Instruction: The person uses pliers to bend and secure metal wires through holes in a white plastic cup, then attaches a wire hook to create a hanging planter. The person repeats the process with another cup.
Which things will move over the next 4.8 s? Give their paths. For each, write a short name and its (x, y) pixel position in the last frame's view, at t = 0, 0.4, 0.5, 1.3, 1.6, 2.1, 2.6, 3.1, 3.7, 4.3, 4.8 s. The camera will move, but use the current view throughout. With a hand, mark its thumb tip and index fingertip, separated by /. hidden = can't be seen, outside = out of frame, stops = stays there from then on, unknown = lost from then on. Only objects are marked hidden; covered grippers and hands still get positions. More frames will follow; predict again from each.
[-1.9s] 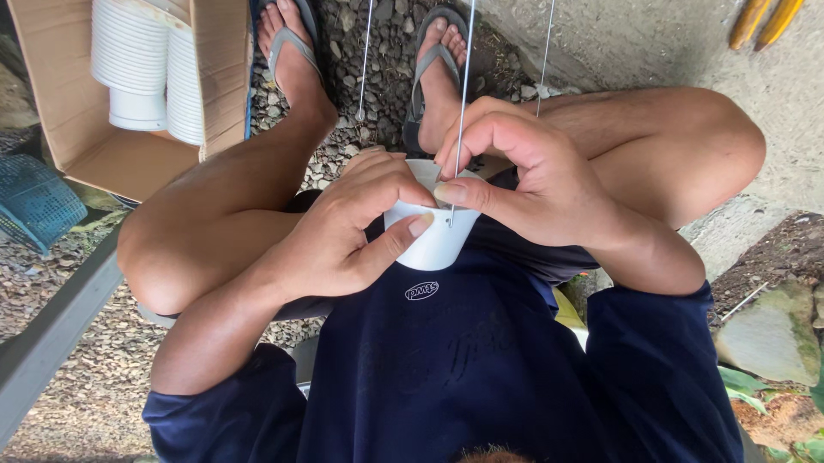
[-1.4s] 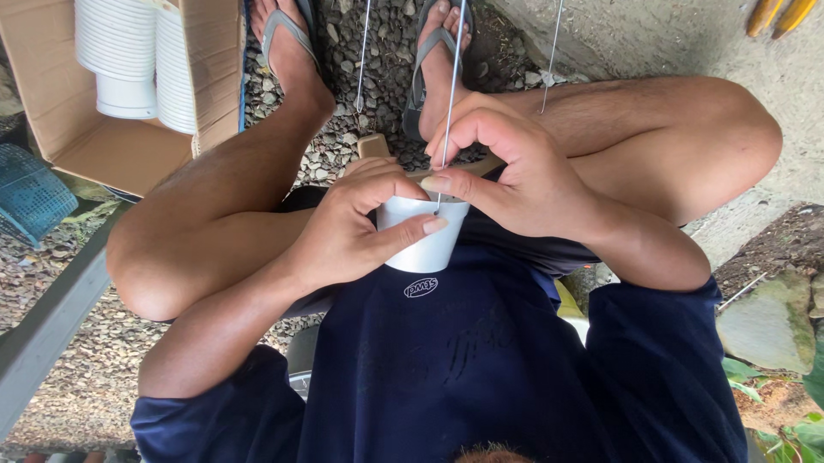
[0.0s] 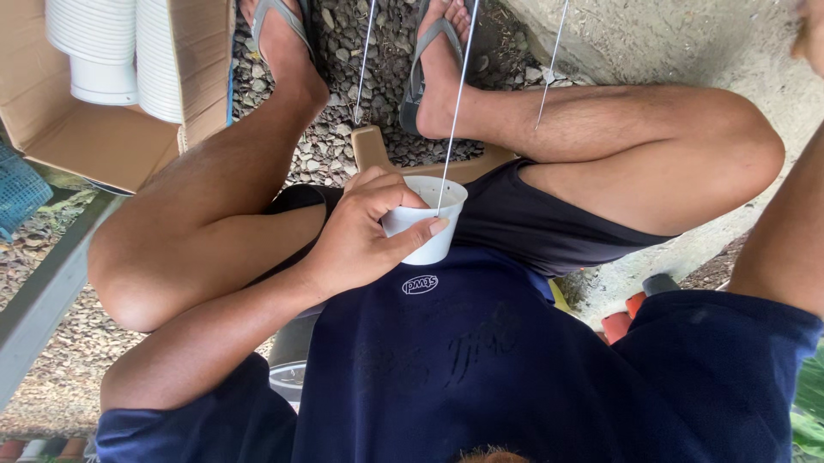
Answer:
white plastic cup: (424, 221) (417, 212) (417, 213) (413, 204) stops
yellow-handled pliers: hidden outside (646, 80) (479, 150) (478, 154) (482, 157) (486, 161) (488, 164) (487, 165) stops
left hand: (437, 229)/(422, 222) (433, 219)/(419, 216) (433, 220)/(419, 217) (433, 229)/(418, 221) (433, 230)/(417, 220) (434, 228)/(420, 219) (433, 228)/(416, 220) (430, 226)/(411, 222) (429, 224)/(409, 224) stops
right hand: (770, 22)/(773, 27) (723, 106)/(728, 91) (657, 133)/(659, 119) (522, 193)/(509, 172) (519, 201)/(505, 175) (515, 205)/(506, 180) (521, 204)/(510, 183) (521, 204)/(511, 183) (513, 210)/(503, 186) (516, 205)/(504, 179) (514, 203)/(503, 182)

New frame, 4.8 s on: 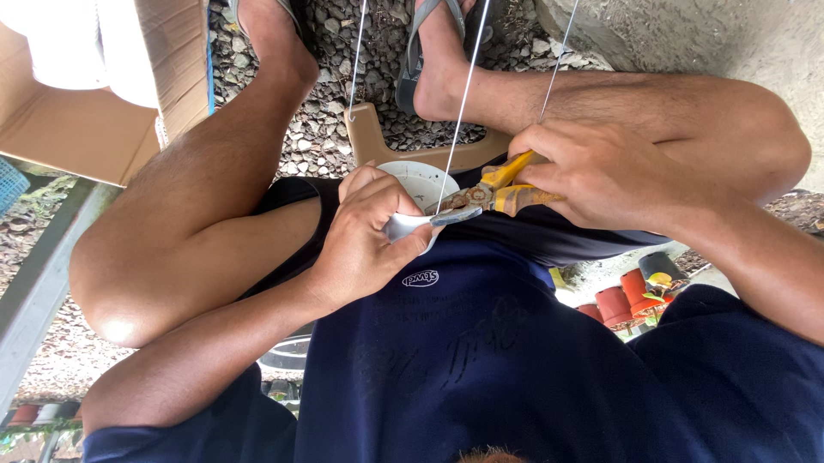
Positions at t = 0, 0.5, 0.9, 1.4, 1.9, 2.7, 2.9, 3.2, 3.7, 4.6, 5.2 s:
yellow-handled pliers: (493, 193) (493, 194) (491, 195) (491, 195) (493, 195) (493, 198) (491, 196) (491, 194) (507, 177) (501, 198) (505, 194)
left hand: (432, 232)/(407, 232) (431, 232)/(405, 232) (429, 234)/(407, 232) (430, 232)/(407, 230) (430, 234)/(409, 233) (430, 235)/(408, 233) (430, 236)/(410, 234) (432, 237)/(413, 234) (435, 236)/(427, 217) (434, 234)/(410, 234) (435, 232)/(426, 220)
right hand: (525, 210)/(515, 186) (513, 223)/(520, 193) (511, 223)/(526, 194) (511, 218)/(527, 191) (513, 214)/(527, 187) (518, 218)/(538, 186) (520, 210)/(535, 184) (522, 205)/(535, 182) (531, 194)/(527, 166) (521, 220)/(522, 191) (524, 219)/(525, 185)

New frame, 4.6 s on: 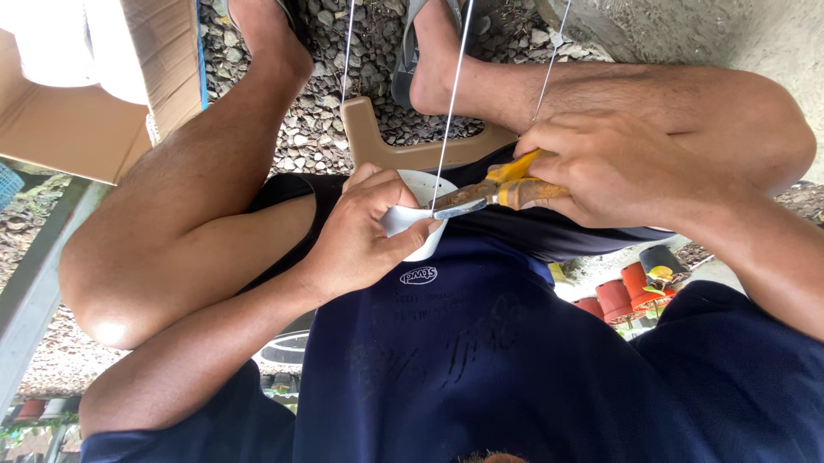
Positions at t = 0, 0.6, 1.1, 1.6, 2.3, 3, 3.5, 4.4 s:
white plastic cup: (416, 216) (419, 214) (431, 207) stops
metal wire hanger: (452, 105) (459, 102) (456, 102) (465, 101) stops
left hand: (433, 228)/(409, 229) (434, 226)/(425, 214) (438, 226)/(433, 212) (439, 227)/(428, 210) (439, 230)/(425, 214) stops
right hand: (521, 211)/(521, 182) (524, 209)/(524, 175) (542, 212)/(535, 176) (536, 208)/(537, 175) (533, 215)/(533, 185) (535, 202)/(522, 151) (523, 204)/(521, 158) (520, 199)/(516, 162)

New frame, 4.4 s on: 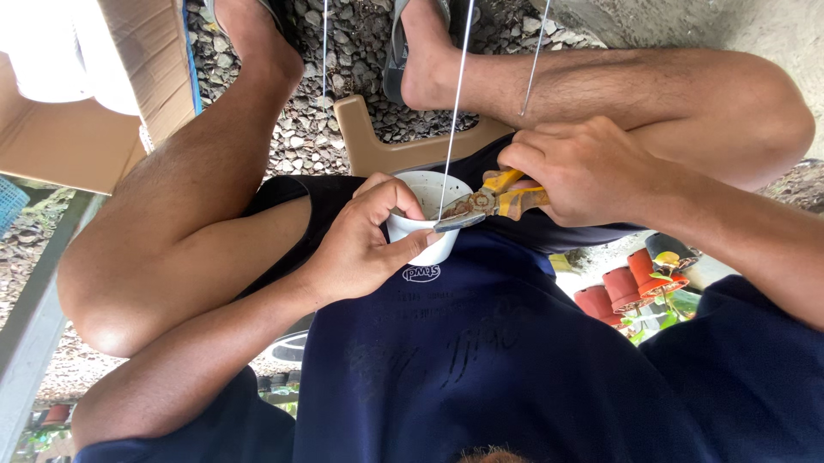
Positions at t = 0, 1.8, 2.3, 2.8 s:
white plastic cup: (426, 219) (430, 228) (430, 269) (399, 280)
yellow-handled pliers: (496, 198) (507, 195) (639, 133) outside
metal wire hanger: (456, 105) (453, 121) (435, 138) (396, 122)
left hand: (432, 240)/(418, 225) (433, 243)/(424, 222) (425, 262)/(419, 252) (389, 251)/(385, 248)
right hand: (515, 205)/(510, 169) (520, 211)/(491, 140) unknown

